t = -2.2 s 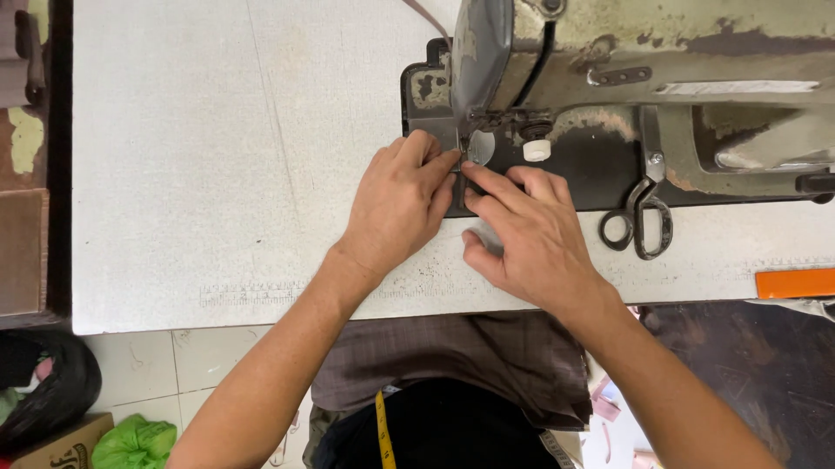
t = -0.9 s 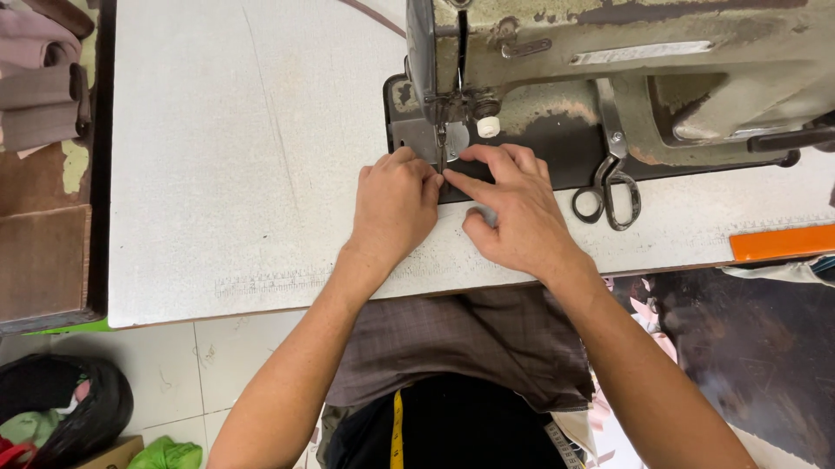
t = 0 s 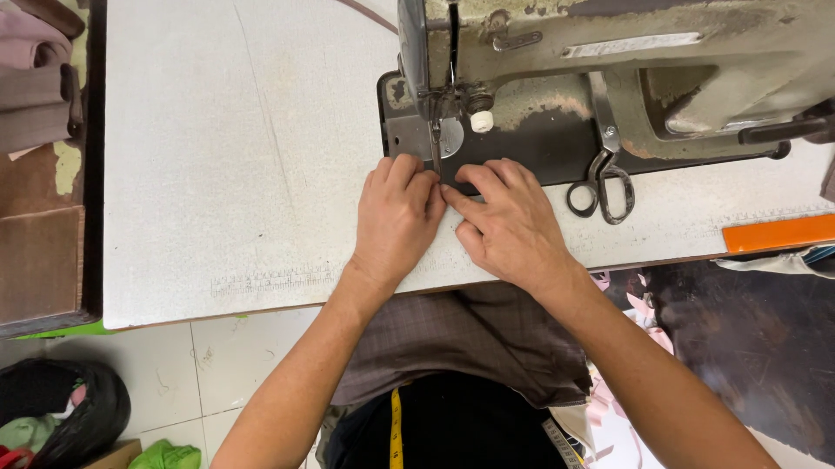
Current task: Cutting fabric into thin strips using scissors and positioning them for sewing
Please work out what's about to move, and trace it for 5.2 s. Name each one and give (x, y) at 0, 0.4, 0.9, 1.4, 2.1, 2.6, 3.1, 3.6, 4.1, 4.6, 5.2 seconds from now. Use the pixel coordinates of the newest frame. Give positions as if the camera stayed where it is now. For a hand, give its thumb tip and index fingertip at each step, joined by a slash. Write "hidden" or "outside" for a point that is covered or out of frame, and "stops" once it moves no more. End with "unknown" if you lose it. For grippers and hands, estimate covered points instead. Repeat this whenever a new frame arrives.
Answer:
long brown fabric strip: (376, 18) (378, 20) (382, 24) (397, 30) (395, 7) (269, 65) (441, 297) (431, 287) (430, 282) (436, 252) (461, 323)
left hand: (437, 185)/(431, 184) (439, 195)/(438, 188) (419, 171)/(423, 160) (417, 160)/(426, 146) (397, 60)/(403, 26) (306, 132)/(298, 133) (421, 241)/(424, 229) (426, 175)/(428, 153) (426, 170)/(427, 151) (429, 257)/(414, 262) (479, 392)/(448, 409)
right hand: (470, 215)/(448, 197) (470, 214)/(452, 197) (458, 216)/(441, 190) (454, 193)/(433, 165) (451, 183)/(441, 150) (469, 197)/(455, 173) (433, 221)/(432, 188) (432, 207)/(431, 173) (430, 207)/(431, 171) (435, 204)/(434, 171) (448, 202)/(427, 185)

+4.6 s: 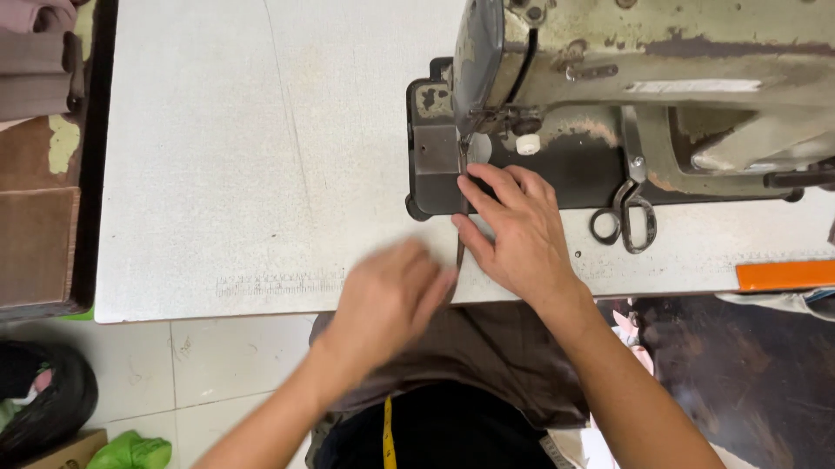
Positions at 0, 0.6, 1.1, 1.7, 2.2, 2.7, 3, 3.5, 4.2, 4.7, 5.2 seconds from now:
long brown fabric strip: (458, 267) (483, 343) (486, 293) (481, 294) (470, 292) (465, 280) (462, 271) (462, 253) (458, 234) (463, 219) (462, 194)
left hand: (452, 272)/(434, 275) (502, 417)/(467, 431) (442, 166)/(449, 155) stops
right hand: (458, 217)/(460, 183) (475, 217)/(456, 199) (471, 218)/(454, 216) (468, 207)/(455, 207) stops

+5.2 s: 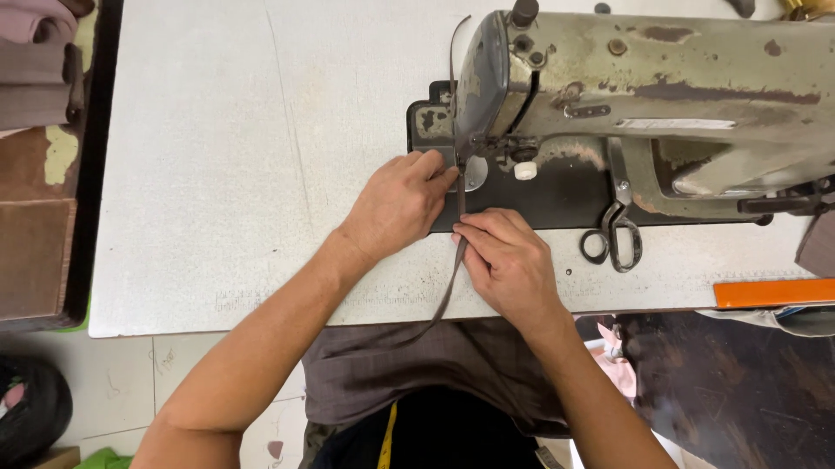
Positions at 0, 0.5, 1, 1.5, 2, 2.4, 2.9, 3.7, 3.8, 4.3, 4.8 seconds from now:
long brown fabric strip: (462, 216) (462, 207) (461, 195) (460, 177) (461, 162) (459, 152) (456, 136) (454, 114) (455, 111) (454, 97) (451, 84)

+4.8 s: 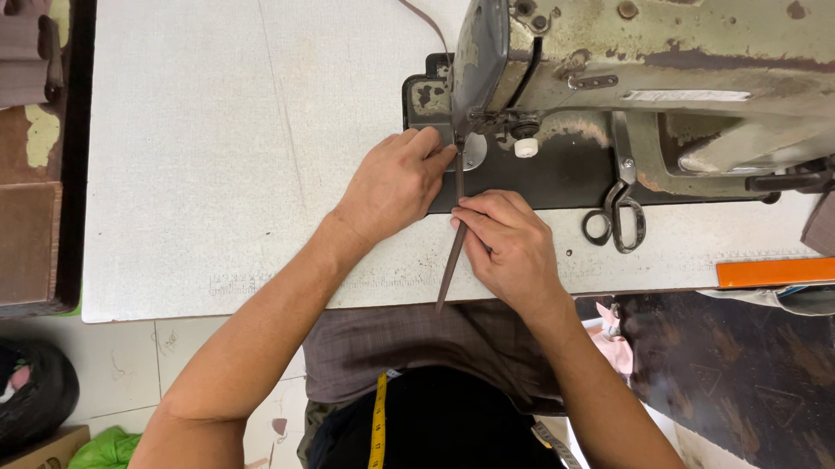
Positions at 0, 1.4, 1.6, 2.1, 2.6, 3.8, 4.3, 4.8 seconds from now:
long brown fabric strip: (447, 55) (448, 33) (448, 27) (452, 25) (455, 23) (461, 17) (462, 1) (391, 26)
left hand: (444, 165)/(452, 152) (444, 164)/(452, 153) (444, 165)/(452, 152) (444, 166)/(453, 153) (444, 164)/(453, 153) (440, 165)/(454, 151) (456, 124)/(439, 132) (413, 142)/(406, 142)
right hand: (461, 215)/(453, 214) (464, 217)/(456, 215) (466, 218)/(457, 214) (459, 219)/(454, 206) (454, 220)/(455, 193) (643, 189)/(643, 149) unknown

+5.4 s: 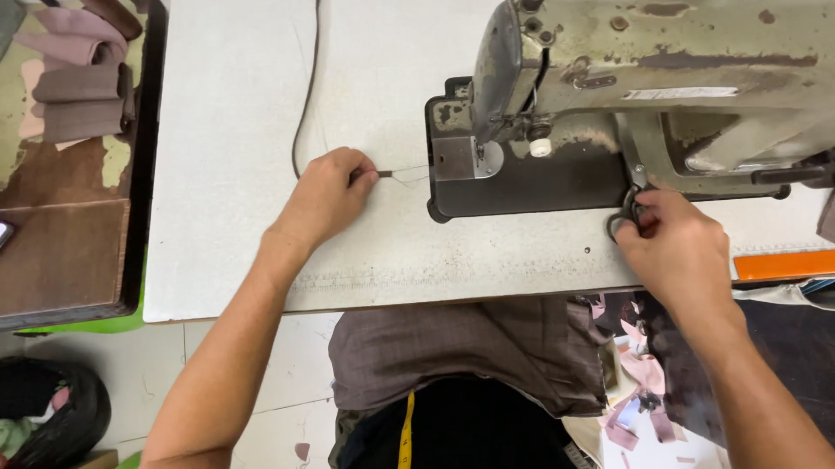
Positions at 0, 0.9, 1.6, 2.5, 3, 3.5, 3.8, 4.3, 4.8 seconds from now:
metal tailor's scissors: (637, 185) (459, 281) (615, 296) (596, 315) (539, 297) (571, 304) (619, 325) (597, 319) (591, 321)
long brown fabric strip: (313, 72) (339, 90) (299, 143) (428, 295) (425, 294) (421, 304) (501, 283) (476, 276) (441, 267)
left hand: (371, 175)/(372, 185) (425, 210)/(430, 220) (224, 238)/(234, 229) (506, 232)/(502, 244) (506, 229)/(507, 245) (497, 229)/(507, 234) (563, 243)/(567, 237) (546, 247)/(545, 232) (501, 237)/(496, 237)
right hand: (627, 228)/(640, 204) (450, 320)/(476, 344) (604, 332)/(592, 360) (599, 350)/(598, 383) (518, 341)/(540, 367) (547, 349)/(569, 380) (600, 368)/(616, 406) (593, 358)/(606, 392) (591, 361)/(604, 392)

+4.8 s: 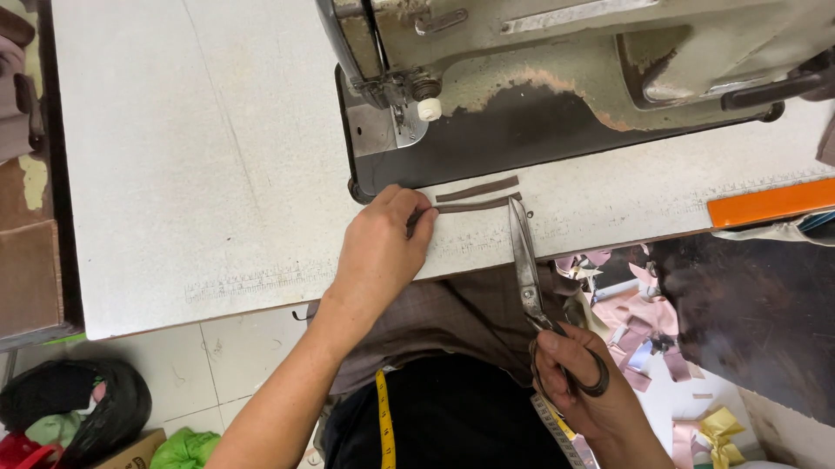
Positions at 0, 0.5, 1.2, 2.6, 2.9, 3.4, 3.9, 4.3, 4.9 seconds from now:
metal tailor's scissors: (531, 297) (524, 295) (554, 284) (546, 291) (541, 291) (537, 285) (532, 284) (565, 279) (541, 296)
long brown fabric strip: (365, 254) (416, 271) (464, 258) (457, 218) (432, 219) (429, 210) (478, 233) (462, 227) (474, 193)
short brown fabric piece: hidden (566, 233) (575, 193) (595, 170) stops
short brown fabric piece: hidden hidden hidden hidden hidden hidden (572, 199) (591, 139) (590, 137)
left hand: (429, 212)/(425, 213) (505, 234)/(502, 247) (542, 225)/(540, 236) (461, 222)/(459, 213) (429, 221)/(429, 215) (426, 213)/(424, 213) (508, 224)/(511, 231) (487, 217)/(489, 216) (498, 198)/(507, 185)
right hand: (540, 336)/(556, 368) (505, 353)/(529, 363) (530, 336)/(576, 354) (555, 330)/(575, 362) (551, 329)/(572, 361) (539, 333)/(558, 363) (511, 345)/(539, 354) (545, 327)/(591, 357) (537, 341)/(564, 374)

